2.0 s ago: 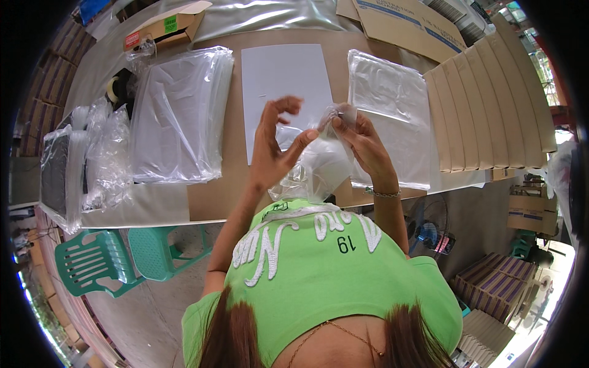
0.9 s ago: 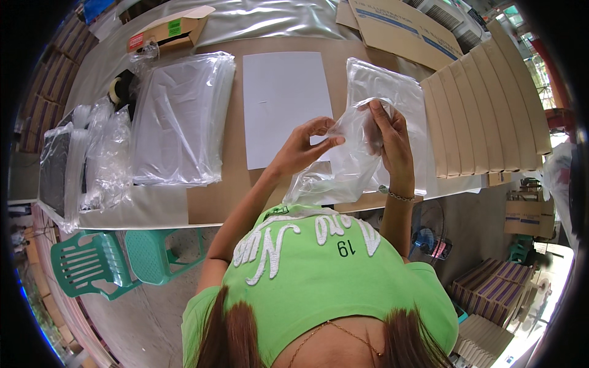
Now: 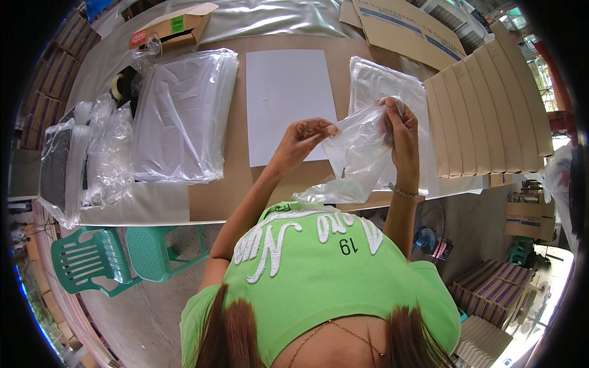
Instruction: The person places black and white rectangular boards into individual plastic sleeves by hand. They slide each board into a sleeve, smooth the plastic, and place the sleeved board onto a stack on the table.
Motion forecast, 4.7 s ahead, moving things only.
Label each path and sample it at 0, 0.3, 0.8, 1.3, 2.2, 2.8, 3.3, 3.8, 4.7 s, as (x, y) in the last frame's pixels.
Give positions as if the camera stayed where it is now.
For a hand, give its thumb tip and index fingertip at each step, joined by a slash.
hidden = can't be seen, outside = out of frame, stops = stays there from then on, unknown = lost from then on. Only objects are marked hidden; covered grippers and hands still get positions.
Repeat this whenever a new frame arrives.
clear plastic sleeve: (357, 155) (355, 172) (346, 190) (344, 188) (334, 167) (287, 140) (288, 147) (312, 149) (297, 176)
left hand: (333, 133)/(336, 133) (336, 144)/(335, 142) (339, 160)/(334, 155) (332, 160)/(329, 155) (286, 117)/(307, 121) (190, 144)/(216, 120) (202, 115)/(234, 96) (218, 175)/(246, 164) (249, 190)/(249, 153)
right hand: (389, 101)/(379, 104) (366, 122)/(369, 103) (346, 156)/(333, 142) (342, 151)/(336, 145) (376, 175)/(361, 173) (363, 140)/(339, 145) (354, 167)/(320, 168) (417, 125)/(393, 119) (343, 169)/(345, 137)

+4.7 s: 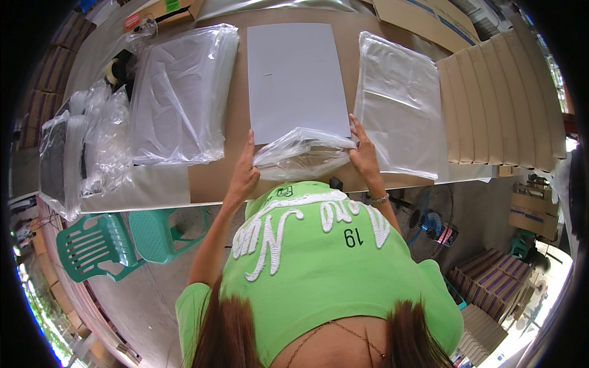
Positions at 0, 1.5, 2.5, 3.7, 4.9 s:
black and white rectangular board: (296, 81) (255, 188) (378, 195) (316, 222) (339, 219)
clear plastic sleeve: (302, 155) (300, 203) (333, 230) (305, 226) (321, 227)
left hand: (251, 170)/(251, 131) (156, 222)/(134, 176) (178, 226)/(189, 165) (243, 178)/(245, 163) (263, 192)/(266, 188)
right hand: (351, 148)/(353, 115) (456, 174)/(462, 162) (448, 206)/(424, 155) (355, 166)/(347, 152) (375, 179)/(360, 175)

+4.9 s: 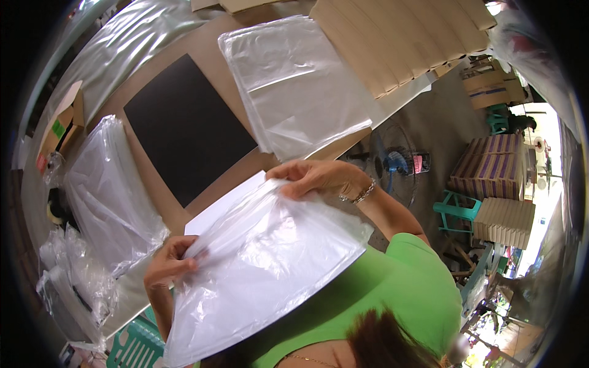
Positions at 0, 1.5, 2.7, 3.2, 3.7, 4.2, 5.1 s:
black and white rectangular board: (262, 253) (266, 253) (105, 186) (104, 215) stops
clear plastic sleeve: (265, 258) (270, 253) (110, 182) (109, 209) stops
left hand: (198, 259)/(203, 250) (188, 220)/(184, 216) (121, 251)/(113, 242) (106, 259)/(100, 254) (108, 218)/(93, 215) (141, 178)/(122, 172) (193, 163)/(179, 148)
right hand: (281, 189)/(270, 190) (276, 170)/(267, 166) (257, 173)/(252, 172) (255, 172)/(251, 171) (277, 107)/(278, 103) (281, 101)/(286, 101) (282, 124)/(291, 121)

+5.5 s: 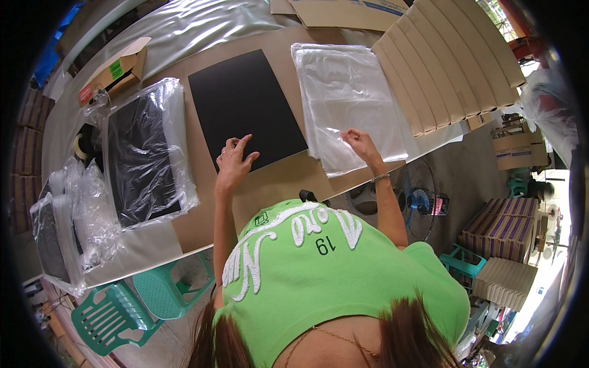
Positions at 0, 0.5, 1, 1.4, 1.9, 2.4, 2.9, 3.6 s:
clear plastic sleeve: (348, 109) (343, 115) (284, 120) (278, 126) (285, 139) (291, 171) (281, 143) (285, 167)
left hand: (257, 155)/(249, 136) (279, 151)/(274, 129) (297, 143)/(283, 110) (252, 124)/(261, 123) (259, 131)/(264, 129) (274, 150)/(273, 145) (206, 138)/(210, 137) (222, 141)/(235, 137)
right hand: (342, 135)/(344, 139) (367, 87)/(353, 83) (290, 114)/(269, 80) (299, 108)/(297, 61) (305, 107)/(297, 73) (285, 148)/(267, 143) (334, 102)/(326, 98) (340, 151)/(315, 155)

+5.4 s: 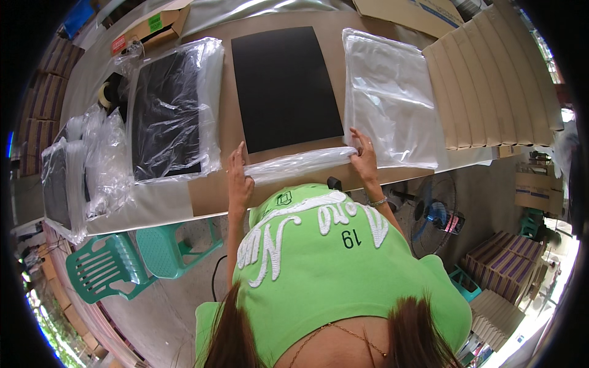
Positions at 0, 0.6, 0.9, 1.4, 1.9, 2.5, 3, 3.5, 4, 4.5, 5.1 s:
black and white rectangular board: (285, 88) (286, 87) (286, 90) (299, 170) (315, 196) (314, 239) (308, 242) (314, 238) (312, 240) (311, 236) (206, 77)
clear plastic sleeve: (300, 164) (297, 155) (295, 135) (304, 174) (308, 228) (311, 254) (310, 248) (316, 241) (314, 243) (313, 238) (212, 80)
left hand: (245, 178)/(245, 146) (246, 177)/(243, 141) (218, 156)/(214, 135) (147, 215)/(126, 175) (143, 272)/(113, 255) (198, 232)/(196, 201) (236, 194)/(228, 163) (237, 169)/(227, 152) (241, 167)/(240, 156) (246, 181)/(247, 171) (182, 168)/(183, 161)
right hand: (354, 152)/(353, 130) (354, 149)/(348, 121) (384, 131)/(374, 105) (467, 157)/(474, 128) (456, 205)/(459, 188) (418, 211)/(397, 194) (367, 158)/(357, 147) (345, 153)/(344, 142) (343, 146)/(339, 140) (342, 169)/(340, 157) (334, 145)/(332, 144)

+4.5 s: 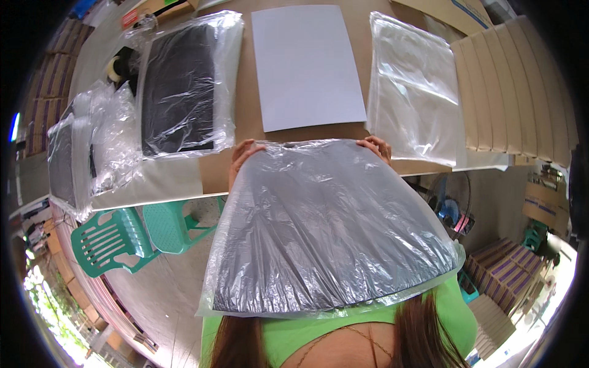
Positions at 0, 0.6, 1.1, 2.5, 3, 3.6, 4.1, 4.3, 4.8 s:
black and white rectangular board: (322, 221) (223, 51) (183, 90) (191, 80) stops
clear plastic sleeve: (324, 223) (229, 54) (189, 89) (195, 82) stops
clear plastic sleeve: hidden hidden (415, 84) (496, 101) (455, 100) (396, 100) (383, 114) (385, 119) (382, 129)
clear plastic sleeve: hidden hidden hidden (496, 101) (474, 100) (498, 204) (461, 188) (460, 190) (472, 190)
left hand: (260, 160)/(262, 149) (193, 143)/(195, 136) (139, 143)/(143, 140) (249, 88)/(244, 67) (405, 114)/(408, 90) (335, 81)/(344, 69) (313, 100)/(324, 103) (322, 96)/(333, 99) (327, 116)/(328, 118)
right hand: (361, 155)/(360, 144) (356, 131)/(354, 129) (392, 130)/(392, 129) (490, 146)/(489, 156) (403, 113)/(417, 80) (503, 143)/(524, 162) (465, 164)/(459, 167) (467, 166)/(461, 165) (467, 158)/(464, 160)

